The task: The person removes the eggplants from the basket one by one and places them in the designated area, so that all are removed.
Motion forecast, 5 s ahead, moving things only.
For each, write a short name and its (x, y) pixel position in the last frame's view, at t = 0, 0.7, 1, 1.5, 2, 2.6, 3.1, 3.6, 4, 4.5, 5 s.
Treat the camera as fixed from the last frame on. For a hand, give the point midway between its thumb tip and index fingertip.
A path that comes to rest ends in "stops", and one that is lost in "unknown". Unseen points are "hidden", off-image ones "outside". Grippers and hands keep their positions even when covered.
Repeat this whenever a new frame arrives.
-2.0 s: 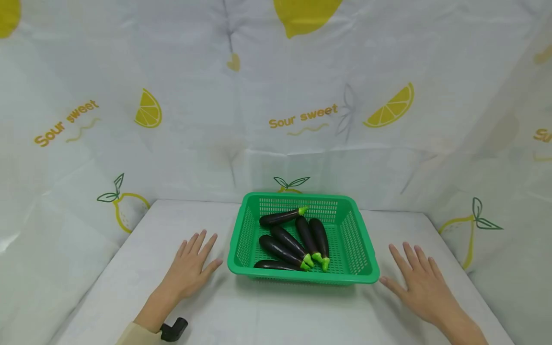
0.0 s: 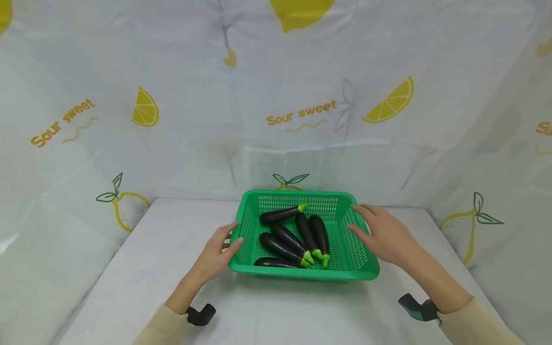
dark purple eggplant: (321, 237) (321, 237) (321, 237) (321, 237) (321, 237) (321, 237) (321, 237) (321, 237) (320, 238) (319, 234) (317, 222)
right hand: (358, 218) (337, 208) (332, 204) (324, 202) (321, 202) (321, 205) (317, 208) (318, 216) (319, 221) (316, 217) (312, 207)

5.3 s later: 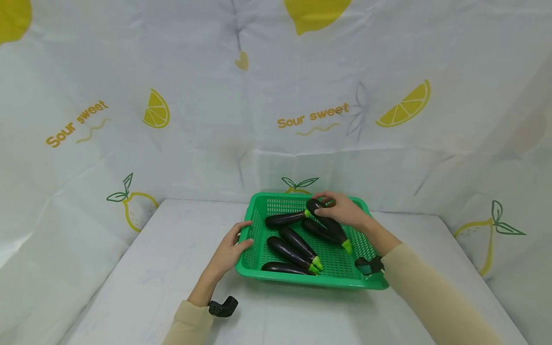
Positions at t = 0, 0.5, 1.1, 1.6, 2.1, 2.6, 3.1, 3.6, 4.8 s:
dark purple eggplant: (328, 221) (335, 215) (361, 218) (383, 223) (399, 224) (401, 230) (400, 240) (396, 242) (401, 248)
right hand: (320, 205) (326, 203) (349, 206) (373, 212) (389, 215) (393, 222) (390, 232) (388, 242) (392, 216)

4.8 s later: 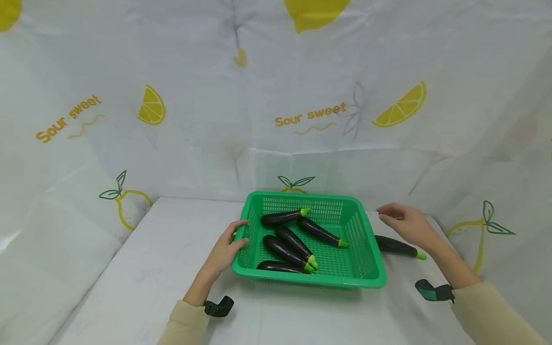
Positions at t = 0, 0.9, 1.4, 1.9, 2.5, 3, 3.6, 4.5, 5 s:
right hand: (387, 216) (359, 198) (340, 194) (325, 198) (315, 208) (312, 219) (314, 225) (314, 219) (314, 215)

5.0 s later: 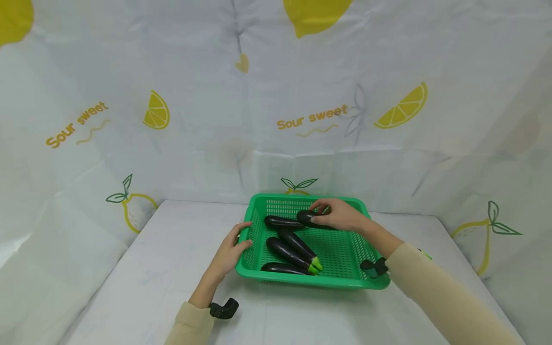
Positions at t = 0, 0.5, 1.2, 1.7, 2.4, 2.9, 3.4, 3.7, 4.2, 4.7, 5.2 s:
dark purple eggplant: (322, 221) (328, 221) (342, 224) (356, 227) (381, 227) (398, 229) (407, 236) (406, 244) (405, 255) (404, 258) (403, 259)
right hand: (317, 217) (324, 217) (338, 221) (354, 223) (381, 224) (397, 225) (405, 234) (404, 241) (398, 254) (395, 260) (394, 263)

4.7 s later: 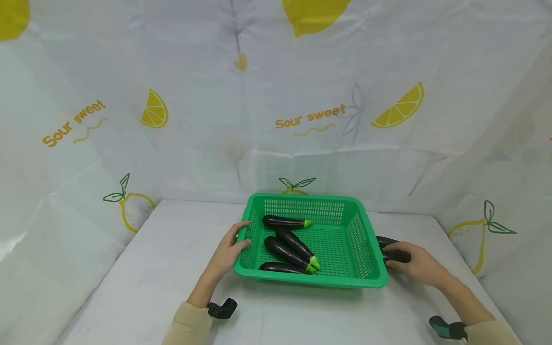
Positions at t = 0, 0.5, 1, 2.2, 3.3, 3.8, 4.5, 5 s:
right hand: (392, 259) (391, 262) (399, 249) (380, 220) (337, 214) (321, 212) (301, 215) (299, 216)

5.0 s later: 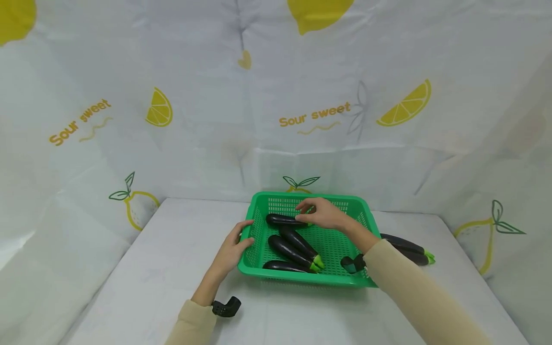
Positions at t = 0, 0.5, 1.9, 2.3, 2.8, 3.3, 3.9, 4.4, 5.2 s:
dark purple eggplant: (299, 242) (299, 242) (304, 242) (307, 239) (310, 238) (320, 237) (333, 239) (346, 245) (370, 240)
right hand: (303, 215) (299, 223) (296, 234) (298, 232) (300, 234) (309, 234) (324, 235) (335, 240) (363, 235)

